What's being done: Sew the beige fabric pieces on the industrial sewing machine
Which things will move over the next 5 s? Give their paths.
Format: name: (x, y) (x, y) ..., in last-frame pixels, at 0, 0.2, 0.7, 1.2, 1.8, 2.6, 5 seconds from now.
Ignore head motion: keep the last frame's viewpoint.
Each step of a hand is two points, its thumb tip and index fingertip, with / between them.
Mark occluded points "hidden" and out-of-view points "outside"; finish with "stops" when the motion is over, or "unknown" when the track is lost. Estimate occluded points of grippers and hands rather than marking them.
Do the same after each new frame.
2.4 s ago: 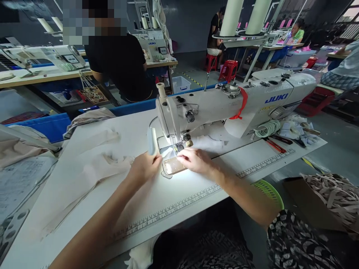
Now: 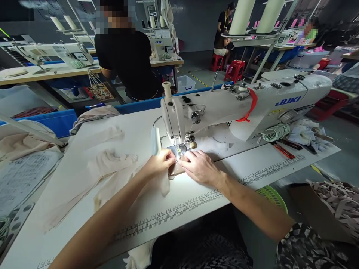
sheer beige fabric piece: (157, 183) (157, 184) (155, 189) (141, 181) (141, 178) (141, 177) hidden
small white mesh piece: (178, 162) (179, 163) (178, 162) (183, 158) (184, 154) (186, 152) hidden
left hand: (176, 159)/(172, 162) (177, 159)/(173, 162) (173, 158)/(173, 160) (176, 169)/(182, 163) (178, 163)/(181, 161) (177, 161)/(180, 157) unknown
right hand: (184, 166)/(182, 165) (187, 163)/(184, 163) (184, 164)/(182, 163) (189, 157)/(184, 159) (194, 154)/(188, 155) (189, 144)/(190, 150) (211, 143)/(209, 146)

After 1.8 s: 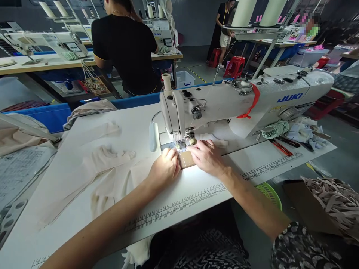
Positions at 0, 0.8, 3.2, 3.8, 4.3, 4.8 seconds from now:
sheer beige fabric piece: hidden hidden hidden hidden (84, 177) (97, 170)
right hand: (193, 150)/(187, 151) (188, 140)/(189, 147) (210, 139)/(208, 142) (214, 143)/(214, 145) (216, 142)/(215, 144) (213, 142)/(207, 142)

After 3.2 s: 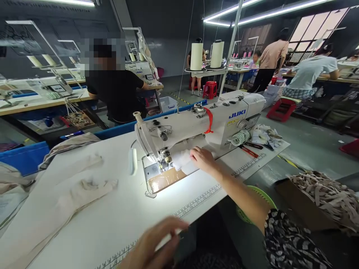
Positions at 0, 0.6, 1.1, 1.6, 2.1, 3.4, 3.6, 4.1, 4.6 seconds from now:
sheer beige fabric piece: hidden hidden (58, 219) (73, 208) (110, 232) (115, 214) (117, 215) (118, 204) (119, 201)
small white mesh piece: (184, 161) (186, 159) (186, 161) (185, 163) (159, 182) (162, 178) (163, 179) (166, 171) (168, 170)
right hand: (191, 155)/(190, 158) (195, 158)/(195, 160) (197, 157)/(196, 159) (191, 157)/(188, 158) (163, 185)/(165, 184) (166, 183)/(165, 182) (166, 183)/(163, 181) (173, 170)/(170, 173) (172, 162)/(172, 165)

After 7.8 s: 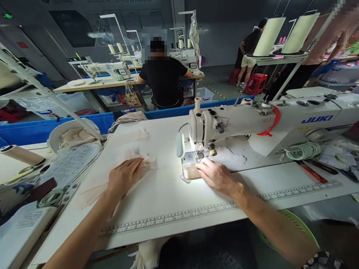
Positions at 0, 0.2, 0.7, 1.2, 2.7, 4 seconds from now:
sheer beige fabric piece: (129, 166) (131, 163) (177, 192) (177, 189) (166, 179) (164, 176)
small white mesh piece: (192, 171) (189, 171) (192, 172) (195, 170) (202, 160) (203, 160)
left hand: (140, 161)/(143, 163) (124, 153)/(127, 156) (193, 167)/(186, 172) (193, 166)/(187, 169) (193, 170)/(198, 165) (194, 167)/(199, 161)
right hand: (200, 169)/(196, 171) (192, 173)/(192, 171) (197, 174)/(198, 174) (199, 171)/(200, 174) (210, 156)/(211, 163) (206, 152)/(208, 158)

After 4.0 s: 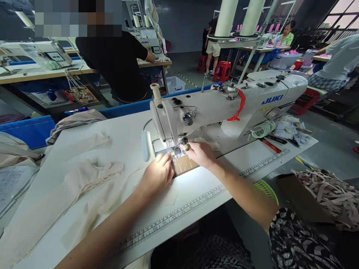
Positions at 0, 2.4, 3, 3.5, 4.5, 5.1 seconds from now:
sheer beige fabric piece: hidden hidden hidden (76, 189) (97, 202) (130, 205)
small white mesh piece: hidden (195, 149) (203, 141) (202, 150) (199, 152) (170, 169)
right hand: (182, 146)/(185, 152) (204, 143)/(202, 145) (208, 145)/(207, 147) (213, 145)/(211, 147) (206, 149)/(200, 150) (174, 181)/(175, 177)

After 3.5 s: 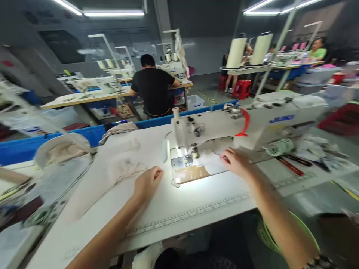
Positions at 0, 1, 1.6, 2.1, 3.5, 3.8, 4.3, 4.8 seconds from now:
sheer beige fabric piece: (115, 178) (126, 190) (148, 197) (154, 196) (152, 185) (153, 182) (154, 178) (154, 177)
small white mesh piece: (213, 162) (209, 164) (182, 176) (183, 174) (186, 171) (191, 165) stops
left hand: (162, 173)/(161, 178) (145, 170)/(145, 172) (178, 172)/(174, 178) (181, 168)/(178, 172) (181, 179)/(186, 172) (183, 173)/(187, 167) stops
right hand: (224, 158)/(222, 160) (216, 162)/(210, 162) (184, 186)/(186, 184) (188, 176)/(187, 174) (190, 173)/(186, 172) (197, 165)/(196, 169) (196, 162)/(196, 166) (195, 157)/(196, 160)

